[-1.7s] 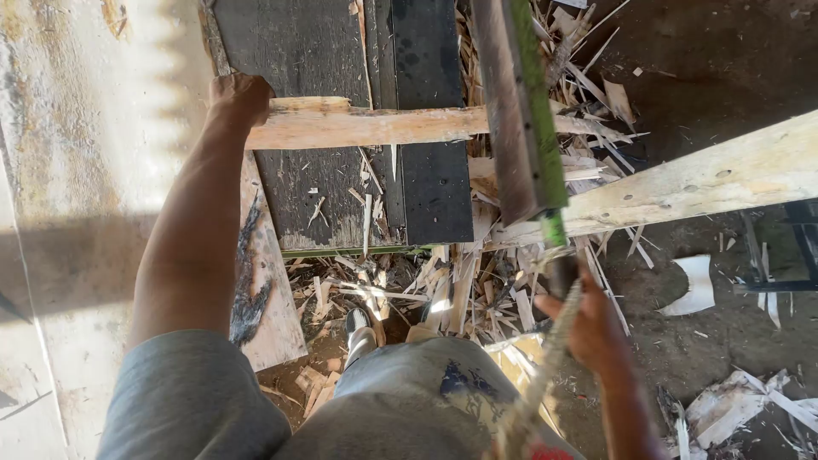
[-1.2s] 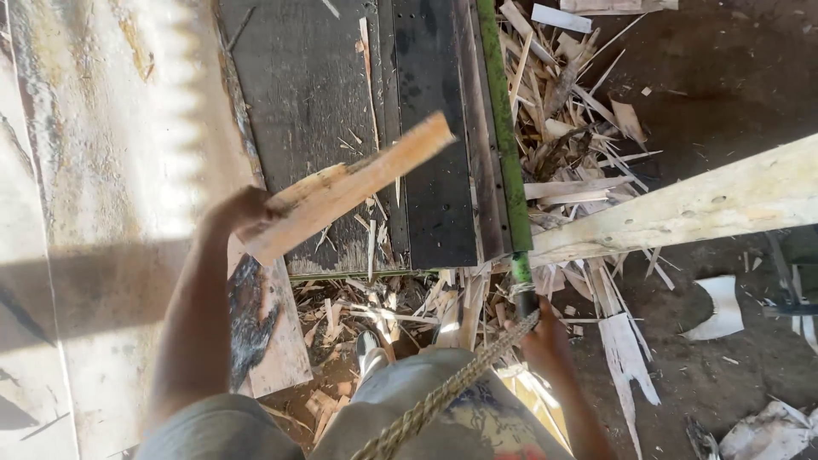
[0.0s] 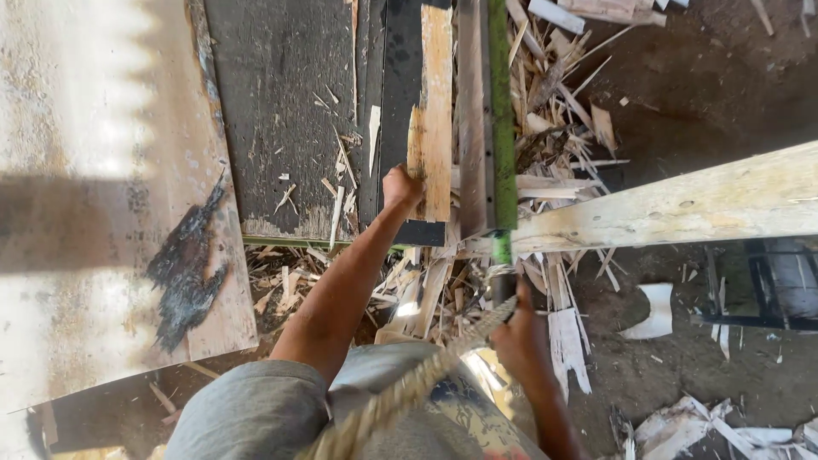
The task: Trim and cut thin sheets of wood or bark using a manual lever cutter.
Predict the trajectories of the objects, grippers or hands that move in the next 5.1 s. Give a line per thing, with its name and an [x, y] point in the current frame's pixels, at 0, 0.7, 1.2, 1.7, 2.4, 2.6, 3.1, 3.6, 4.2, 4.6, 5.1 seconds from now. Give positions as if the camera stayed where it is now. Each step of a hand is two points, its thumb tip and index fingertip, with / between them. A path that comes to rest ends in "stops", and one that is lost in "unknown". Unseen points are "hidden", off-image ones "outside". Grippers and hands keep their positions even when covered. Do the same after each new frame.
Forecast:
green cutter lever with blade: [493, 121] [479, 98] [521, 102] [564, 124] [455, 135] [414, 133] [427, 129] [465, 133] [481, 177] [443, 225] [180, 178]
narrow wood veneer strip: [435, 115] [391, 124] [381, 98] [430, 124] [432, 114] [430, 113] [428, 98] [421, 110] [389, 149] [348, 192] [154, 231]
left hand: [419, 181]/[411, 171] [368, 189]/[348, 169] [368, 188]/[369, 185] [414, 185]/[407, 153] [419, 180]/[412, 150] [411, 170]/[411, 148] [408, 169]/[405, 137] [405, 175]/[394, 160] [373, 218]/[371, 208] [289, 266]/[303, 249] [119, 257]/[151, 264]
right hand: [494, 323]/[514, 274] [461, 308]/[480, 283] [466, 316]/[485, 285] [471, 317]/[488, 284] [464, 306]/[486, 278] [477, 312]/[492, 280] [453, 309]/[472, 280] [450, 307]/[475, 284] [453, 309]/[471, 286] [464, 316]/[448, 299] [378, 274]/[384, 260]

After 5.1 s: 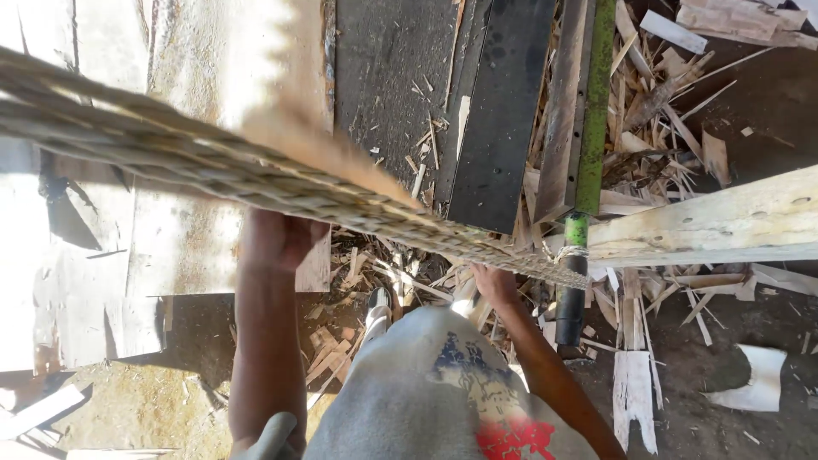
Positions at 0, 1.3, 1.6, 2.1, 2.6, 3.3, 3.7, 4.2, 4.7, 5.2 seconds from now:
narrow wood veneer strip: [332, 160] [437, 170] [435, 171] [385, 186] hidden hidden hidden hidden hidden hidden
wide veneer sheet with notched end: [236, 83] [236, 83] [236, 83] [236, 83] [236, 83] [235, 99] [298, 100] [331, 113] [416, 137] [425, 115]
dark bark patch: [313, 206] [313, 206] [313, 206] [313, 206] [313, 206] [313, 206] [313, 206] [313, 206] [313, 206] [352, 239]
left hand: [305, 176]/[324, 187] [436, 255]/[448, 268] [435, 243]/[440, 239] [408, 277]/[411, 264] [338, 289]/[346, 279] [242, 280]/[250, 281] [234, 317]/[265, 302] [312, 289]/[314, 283] [334, 254]/[303, 229] [375, 280]/[334, 224]
right hand: [468, 258]/[475, 246] [480, 265]/[478, 269] [451, 277]/[451, 263] [448, 280]/[444, 273] [150, 275]/[126, 229] [341, 242]/[350, 232] [404, 252]/[405, 244] [416, 288]/[417, 274] [464, 285]/[477, 275] [451, 305]/[474, 271]

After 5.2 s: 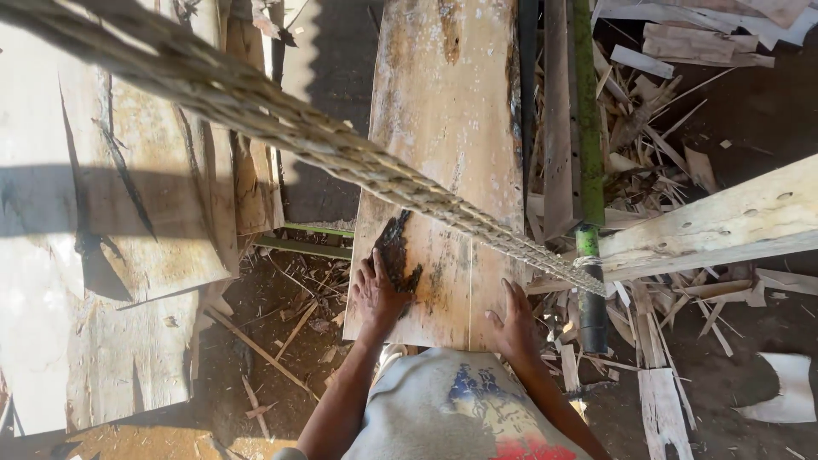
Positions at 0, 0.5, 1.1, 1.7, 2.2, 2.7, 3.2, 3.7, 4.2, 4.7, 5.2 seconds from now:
green cutter lever with blade: [578, 128] [578, 128] [578, 128] [578, 128] [578, 128] [575, 97] [577, 94] [575, 107] [575, 108] [559, 122] [540, 117]
wide veneer sheet with notched end: [447, 141] [446, 137] [449, 144] [447, 148] [452, 150] [452, 139] [445, 132] [445, 145] [456, 133] [457, 134] [450, 118]
dark bark patch: [396, 256] [396, 274] hidden hidden hidden hidden hidden hidden hidden hidden hidden
left hand: [413, 298]/[371, 248] [382, 267]/[375, 252] [432, 267]/[428, 262] [379, 323]/[387, 318] [430, 333]/[441, 339] [431, 321]/[438, 324] [428, 301]/[436, 300] [431, 306]/[440, 306] [450, 280]/[454, 276] [451, 247]/[452, 244] [444, 249]/[450, 253]
right hand: [489, 314]/[508, 277] [505, 315]/[536, 287] [507, 318]/[512, 307] [502, 310]/[504, 307] [560, 302]/[553, 295] [575, 312]/[583, 283] [584, 307]/[591, 279] [584, 317]/[588, 288] [583, 305]/[589, 276] [567, 302]/[575, 288] [527, 309]/[543, 293]

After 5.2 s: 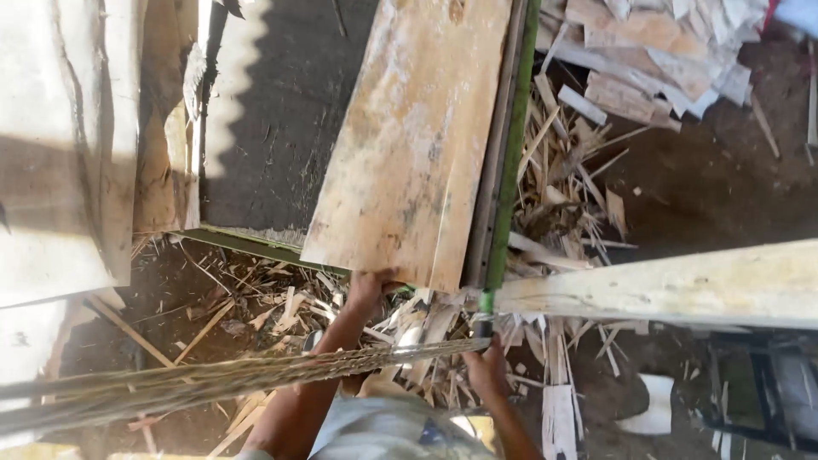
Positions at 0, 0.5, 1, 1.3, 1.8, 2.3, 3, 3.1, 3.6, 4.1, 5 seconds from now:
green cutter lever with blade: [507, 153] [539, 149] [539, 149] [539, 149] [539, 149] [539, 149] [539, 149] [550, 151] [542, 153] [542, 150] [525, 164]
wide veneer sheet with notched end: [415, 134] [406, 164] [407, 170] [405, 162] [387, 156] [407, 149] [428, 151] [422, 156] [426, 139] [428, 146] [382, 178]
left hand: [389, 274]/[395, 277] [340, 351]/[353, 358] [283, 312]/[282, 309] [317, 322]/[326, 323] [271, 296]/[308, 286] [263, 287]/[306, 289] [301, 264]/[321, 256] [317, 251]/[333, 243] [349, 230]/[353, 217] [359, 229]/[358, 210] [282, 295]/[288, 283]
right hand: [465, 348]/[481, 332] [493, 365]/[484, 355] [409, 342]/[424, 325] [396, 333]/[419, 298] [283, 339]/[303, 295] [440, 338]/[442, 350] [482, 352]/[487, 348] [529, 361]/[513, 351] [508, 374]/[522, 346] [522, 367]/[531, 339] [518, 372]/[511, 357]

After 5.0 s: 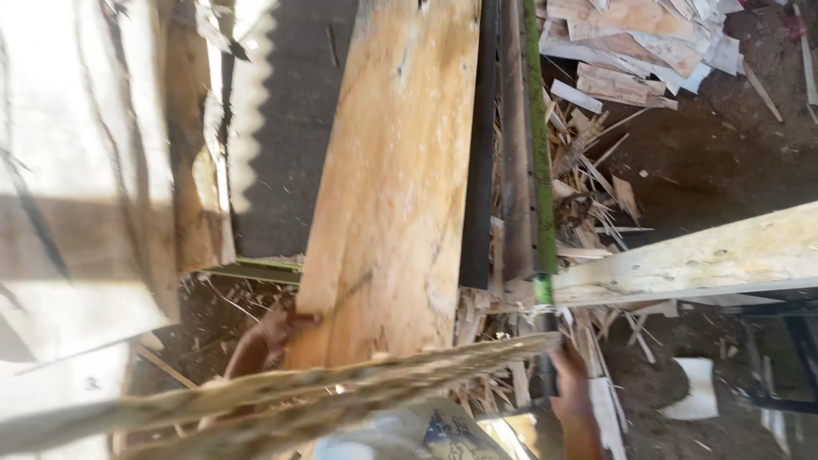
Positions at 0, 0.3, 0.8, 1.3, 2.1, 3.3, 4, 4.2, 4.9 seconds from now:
green cutter lever with blade: [532, 153] outside stops
wide veneer sheet with notched end: [394, 192] [392, 213] [352, 236] [97, 274] outside stops
ragged-edged veneer sheet: [70, 153] [70, 153] [70, 153] [70, 153] [70, 153] [70, 153] outside outside outside
left hand: [321, 312]/[323, 301] [327, 296]/[328, 293] [278, 354]/[279, 338] outside outside outside outside outside outside
right hand: [552, 349]/[543, 337] [444, 378]/[454, 366] [393, 412]/[392, 399] [319, 393]/[317, 372] outside [89, 424]/[94, 412] [79, 337]/[114, 301] [68, 338]/[114, 299] outside

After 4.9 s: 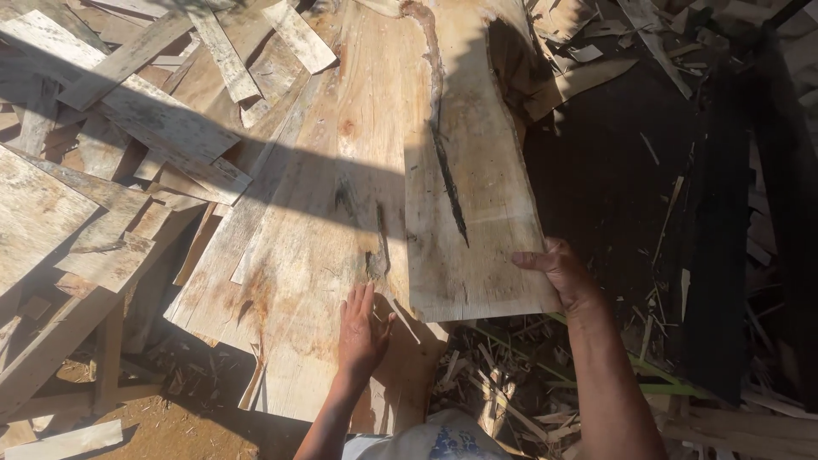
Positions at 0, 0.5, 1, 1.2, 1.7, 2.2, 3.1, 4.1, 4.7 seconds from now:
long thin bark strip: [437, 115] [437, 115] [448, 170] [446, 168] [464, 145] [523, 93] hidden hidden hidden
ragged-edged veneer sheet: [467, 147] [457, 196] [451, 207] [452, 200] [447, 195] [456, 192] [461, 203] [476, 189] [557, 187]
left hand: [391, 314]/[367, 285] [414, 285]/[402, 271] [431, 316]/[427, 298] [431, 323]/[428, 303] [428, 328]/[421, 307] [424, 324]/[418, 307] [412, 304]/[395, 289] [355, 224]/[344, 223] [477, 201]/[472, 187]
right hand: [513, 261]/[506, 248] [517, 340]/[510, 319] [449, 272]/[467, 248] [437, 248]/[452, 228] [488, 235]/[488, 229] [540, 290]/[536, 278] [776, 259]/[809, 266] [493, 340]/[495, 336] [476, 347]/[476, 334]

